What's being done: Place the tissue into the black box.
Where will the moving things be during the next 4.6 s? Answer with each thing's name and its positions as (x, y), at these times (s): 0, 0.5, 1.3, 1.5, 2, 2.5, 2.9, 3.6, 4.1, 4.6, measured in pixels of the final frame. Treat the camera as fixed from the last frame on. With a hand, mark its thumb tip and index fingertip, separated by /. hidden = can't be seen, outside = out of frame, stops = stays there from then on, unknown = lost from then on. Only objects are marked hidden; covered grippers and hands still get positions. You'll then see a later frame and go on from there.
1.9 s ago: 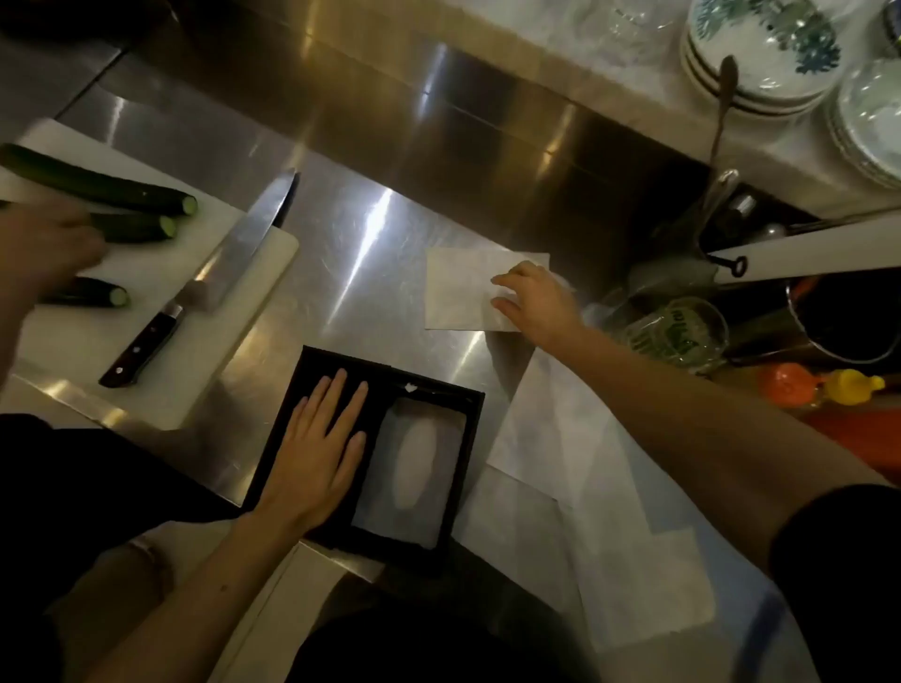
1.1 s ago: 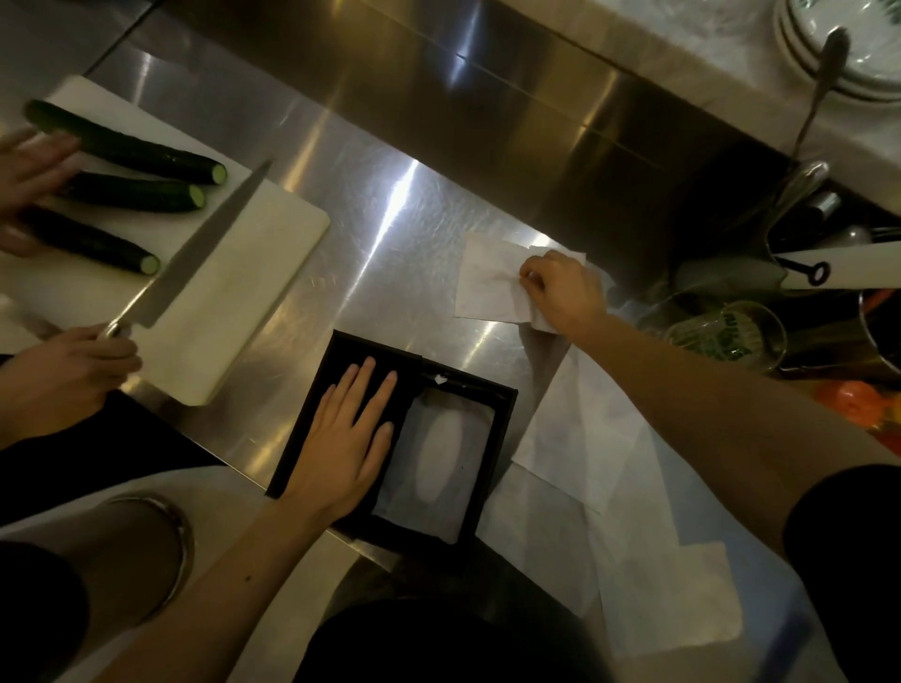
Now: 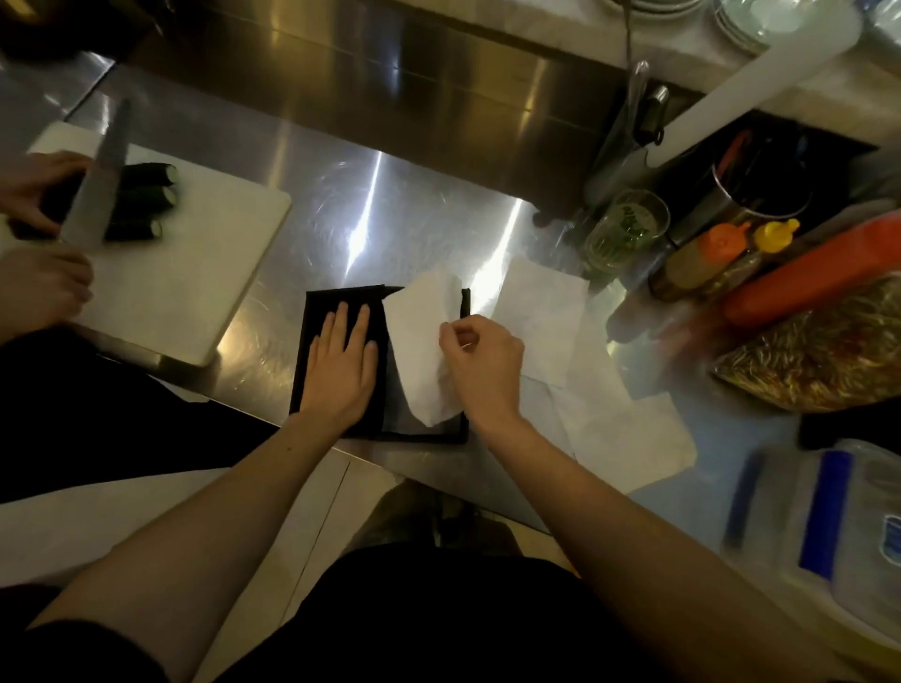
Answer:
white tissue sheet: (427, 345) (418, 360) (420, 368) (419, 368) (424, 373) (424, 373) (424, 373) (424, 373) hidden hidden
white tissue sheet: (539, 320) (539, 320) (539, 320) (539, 320) (539, 320) (535, 315) (535, 316) (480, 318) (416, 359) (410, 358)
right hand: (450, 325)/(444, 334) (430, 353)/(433, 380) (390, 381)/(408, 336) (389, 380)/(407, 336) (468, 326)/(481, 305) (536, 308)/(548, 315) (544, 313)/(543, 320) (496, 300)/(496, 306) (425, 349)/(426, 355) (412, 345)/(419, 321)

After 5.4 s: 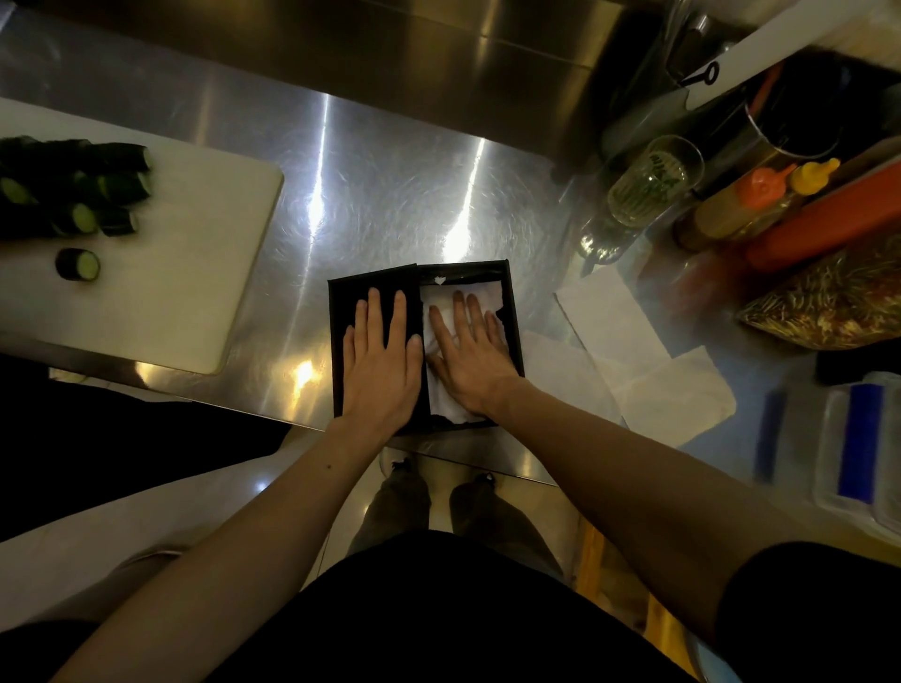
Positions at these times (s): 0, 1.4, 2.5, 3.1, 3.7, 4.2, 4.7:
white tissue sheet: (566, 373) (563, 383) (521, 333) (460, 347) (458, 350) (463, 347) (455, 351)
right hand: (428, 353)/(439, 305) (565, 382)/(567, 368) (547, 325)/(544, 327) (481, 332)/(477, 333) (447, 339)/(456, 304) (437, 351)/(451, 309) (459, 331)/(472, 289)

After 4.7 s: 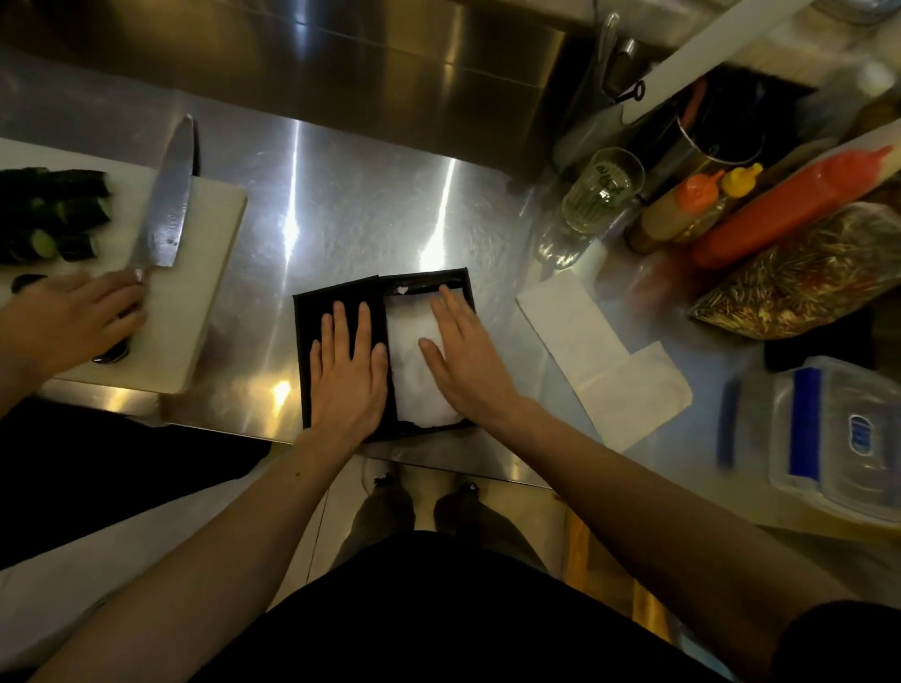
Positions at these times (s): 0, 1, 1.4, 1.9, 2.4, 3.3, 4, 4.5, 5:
white tissue sheet: (572, 328) (568, 320) (555, 313) (500, 297) (425, 357) (429, 352) (435, 357) stops
white tissue sheet: (635, 396) (635, 396) (635, 396) (635, 396) (635, 396) (635, 396) (635, 396) (625, 375) (582, 364)
right hand: (425, 338)/(436, 297) (581, 324)/(582, 322) (577, 309)/(572, 312) (520, 305)/(516, 306) (435, 347)/(442, 348) (404, 375)/(416, 327) (597, 362)/(608, 354) (594, 401)/(619, 388) (599, 386)/(614, 370)

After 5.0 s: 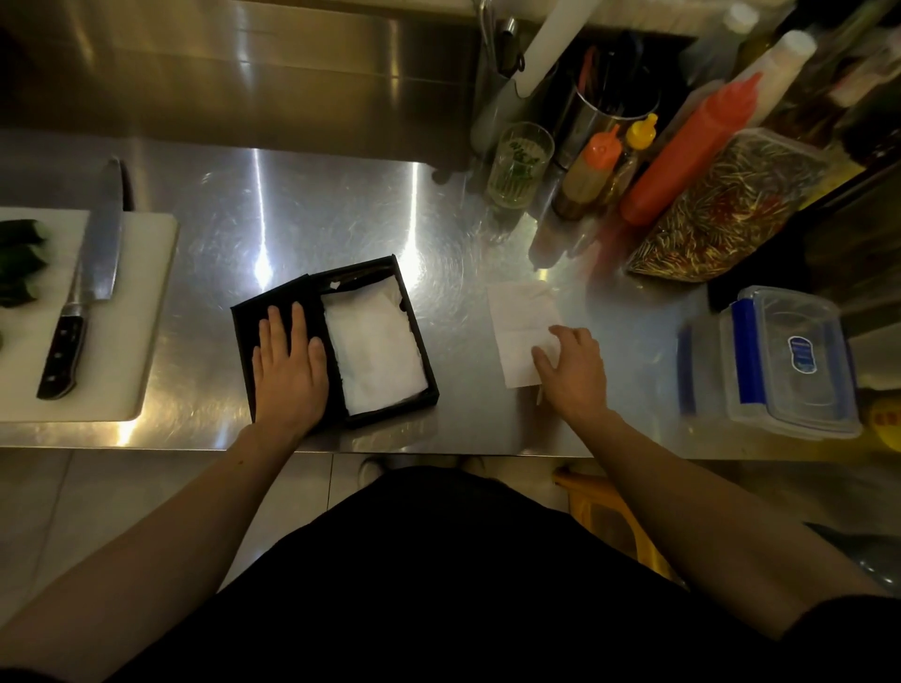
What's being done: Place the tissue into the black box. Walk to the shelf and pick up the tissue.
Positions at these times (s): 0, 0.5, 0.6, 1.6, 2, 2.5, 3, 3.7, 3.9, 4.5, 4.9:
white tissue sheet: (525, 332) (526, 334) (524, 333) (350, 308) (357, 338) (367, 343) (357, 346) (363, 374) (363, 374) hidden hidden
left hand: (312, 342)/(293, 309) (314, 343)/(294, 310) (313, 343)/(293, 310) (314, 341)/(293, 307) (312, 342)/(292, 308) (314, 345)/(292, 309) (308, 353)/(293, 314) outside outside unknown
right hand: (539, 348)/(553, 331) (530, 324)/(544, 330) (532, 325)/(543, 329) (382, 294)/(383, 301) (362, 339)/(383, 330) (354, 362)/(354, 318) (346, 349)/(349, 309) (8, 419)/outside outside unknown

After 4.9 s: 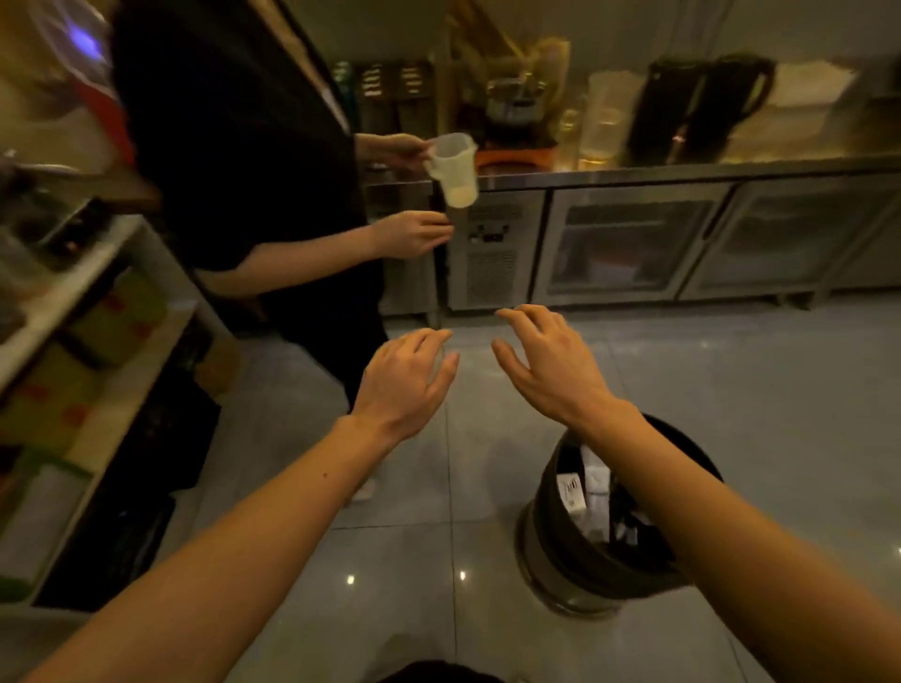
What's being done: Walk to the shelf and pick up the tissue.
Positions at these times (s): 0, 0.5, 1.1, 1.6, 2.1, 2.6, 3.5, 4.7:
left hand: (449, 349)/(442, 333) (286, 340)/(287, 328) (164, 210)/(173, 208) (193, 92)/(199, 96) outside outside outside outside
right hand: (494, 340)/(499, 309) (328, 330)/(329, 305) (204, 208)/(209, 193) (223, 100)/(228, 91) outside outside outside outside

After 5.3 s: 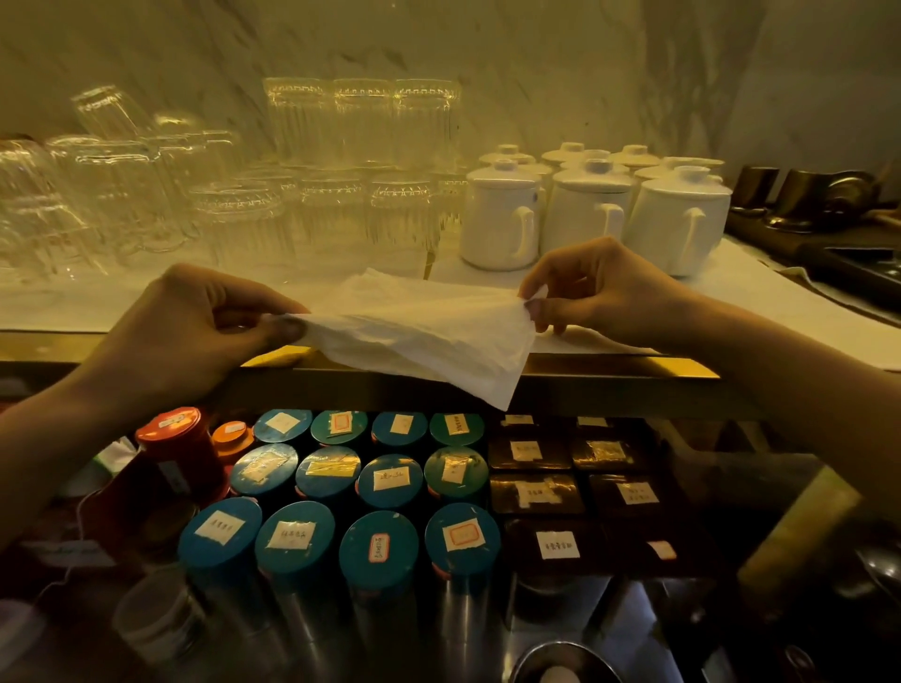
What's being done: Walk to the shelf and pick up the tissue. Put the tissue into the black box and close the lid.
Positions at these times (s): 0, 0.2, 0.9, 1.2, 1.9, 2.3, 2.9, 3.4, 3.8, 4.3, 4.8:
loose bunch of white tissues: (422, 332) (428, 333) (410, 491) outside hidden hidden hidden hidden hidden hidden hidden
left hand: (298, 331)/(316, 312) (303, 327)/(321, 307) (305, 392)/(319, 374) (474, 553)/(545, 527) unknown
right hand: (528, 311)/(518, 303) (542, 312)/(529, 302) (690, 563)/(669, 536) unknown

